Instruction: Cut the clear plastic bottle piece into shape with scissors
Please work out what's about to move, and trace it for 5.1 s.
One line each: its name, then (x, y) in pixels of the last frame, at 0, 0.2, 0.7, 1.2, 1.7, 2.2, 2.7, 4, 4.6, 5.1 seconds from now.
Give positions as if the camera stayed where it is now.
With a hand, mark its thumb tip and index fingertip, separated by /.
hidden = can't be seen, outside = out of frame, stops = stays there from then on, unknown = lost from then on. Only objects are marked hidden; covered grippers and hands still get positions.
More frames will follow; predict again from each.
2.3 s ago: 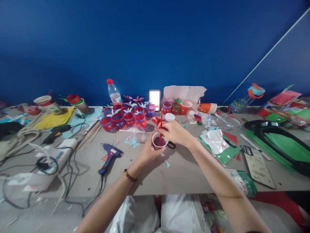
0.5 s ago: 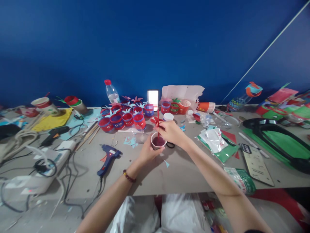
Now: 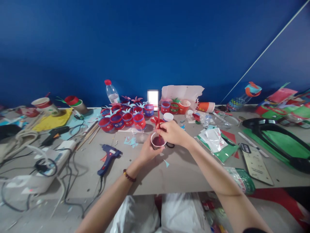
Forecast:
right hand: (155, 130)/(162, 137) (156, 128)/(161, 134) (156, 127)/(158, 133) (156, 129)/(160, 135) (155, 128)/(158, 134) (156, 127)/(158, 133) (156, 126)/(160, 132) (157, 126)/(158, 132) (156, 127)/(159, 133) (156, 129)/(158, 134)

